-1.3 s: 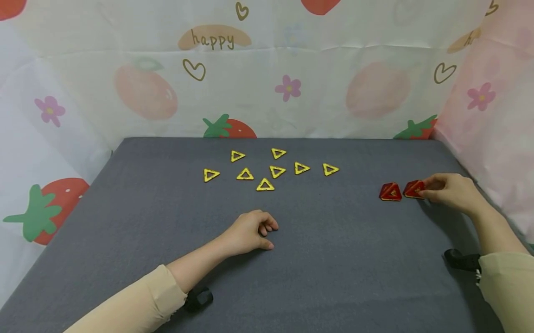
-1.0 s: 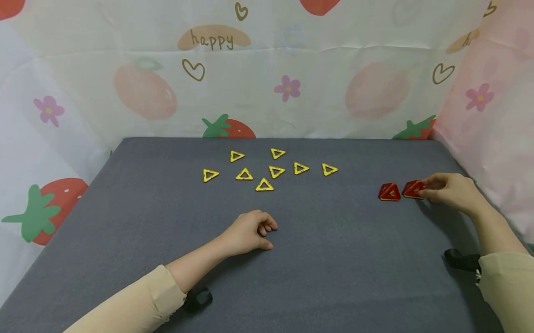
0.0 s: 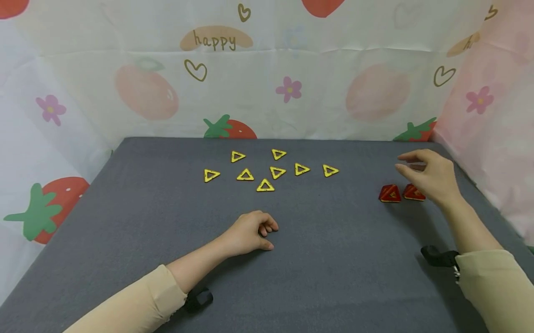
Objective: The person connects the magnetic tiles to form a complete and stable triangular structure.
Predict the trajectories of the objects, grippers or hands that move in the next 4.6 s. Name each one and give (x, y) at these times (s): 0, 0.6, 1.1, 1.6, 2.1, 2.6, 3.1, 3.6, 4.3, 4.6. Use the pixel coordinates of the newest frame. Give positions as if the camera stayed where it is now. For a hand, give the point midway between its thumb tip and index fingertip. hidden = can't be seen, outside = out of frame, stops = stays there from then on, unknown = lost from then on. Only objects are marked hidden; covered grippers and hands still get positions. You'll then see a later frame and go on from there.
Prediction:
left hand: (272, 234) (272, 234) (272, 234) (272, 234) (273, 233) (268, 205) (261, 184) (265, 180) stops
right hand: (385, 164) (345, 163) (326, 159) (325, 164) (322, 168) stops

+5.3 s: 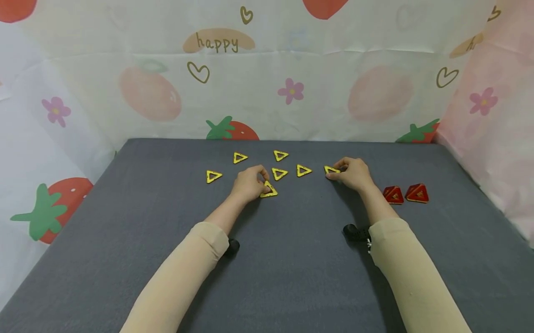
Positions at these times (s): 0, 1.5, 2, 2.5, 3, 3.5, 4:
yellow and red triangular magnetic tile: (269, 191) (282, 226) stops
left hand: (267, 183) (279, 215) (279, 219) (277, 223) stops

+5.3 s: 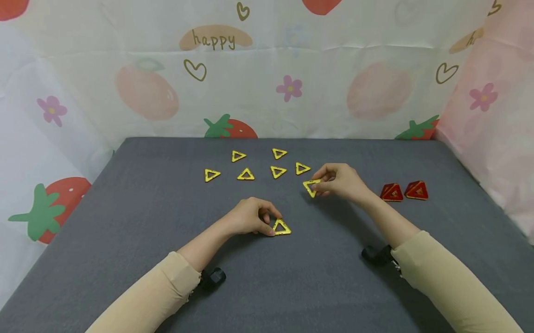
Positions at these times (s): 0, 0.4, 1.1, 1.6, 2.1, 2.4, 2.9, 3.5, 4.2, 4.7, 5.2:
yellow and red triangular magnetic tile: (311, 187) (297, 207) (292, 219) (289, 220) stops
left hand: (275, 222) (275, 222) (275, 223) (274, 222) (274, 222) (274, 222) (274, 222) (275, 220) (257, 195) (210, 169) (210, 171)
right hand: (306, 183) (293, 201) (286, 213) (284, 214) (282, 214) (282, 216) stops

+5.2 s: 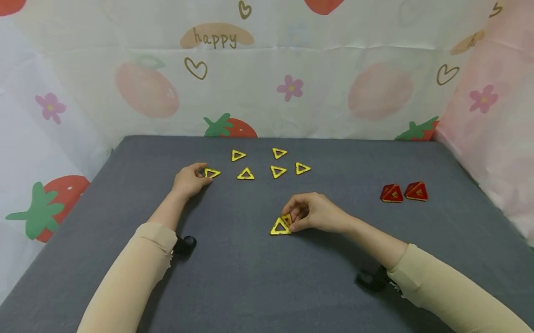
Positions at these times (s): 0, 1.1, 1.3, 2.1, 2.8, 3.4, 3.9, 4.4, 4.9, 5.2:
yellow and red triangular magnetic tile: (211, 173) (210, 178) (210, 179) (226, 181) (258, 200) (271, 218) (270, 219) (273, 218) (276, 220) (277, 221)
left hand: (210, 171) (210, 175) (210, 173) (224, 175) (253, 195) (266, 210) (263, 213) (265, 215) (271, 220) (272, 221)

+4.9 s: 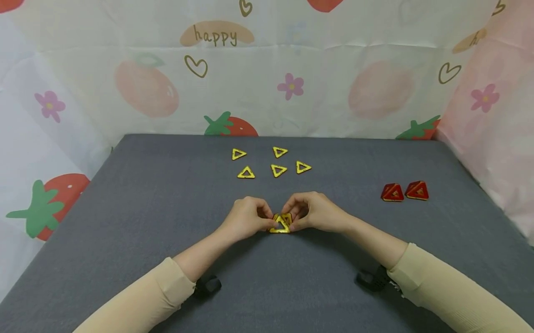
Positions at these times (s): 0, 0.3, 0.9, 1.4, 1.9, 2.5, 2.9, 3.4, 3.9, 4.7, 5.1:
left hand: (272, 219) (273, 220) (275, 220) (275, 221) (274, 221) (274, 222) (273, 222) (273, 223) (255, 195) (241, 168) (246, 168)

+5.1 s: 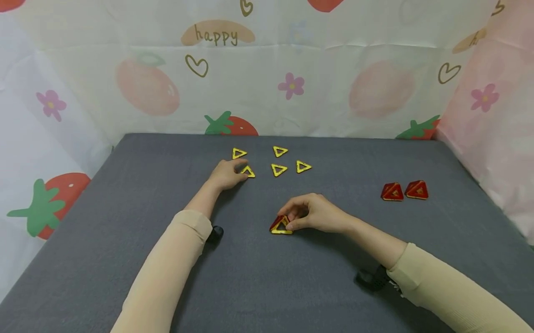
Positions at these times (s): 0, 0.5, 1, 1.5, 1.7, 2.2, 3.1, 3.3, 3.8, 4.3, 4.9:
yellow and red triangular magnetic tile: (247, 172) (248, 174) (246, 175) (245, 178) (250, 180) (252, 176) (271, 208) (276, 217) (279, 228) stops
left hand: (246, 168) (247, 172) (244, 173) (245, 173) (249, 175) (251, 177) (267, 198) (271, 208) (278, 219) (280, 223) (280, 219)

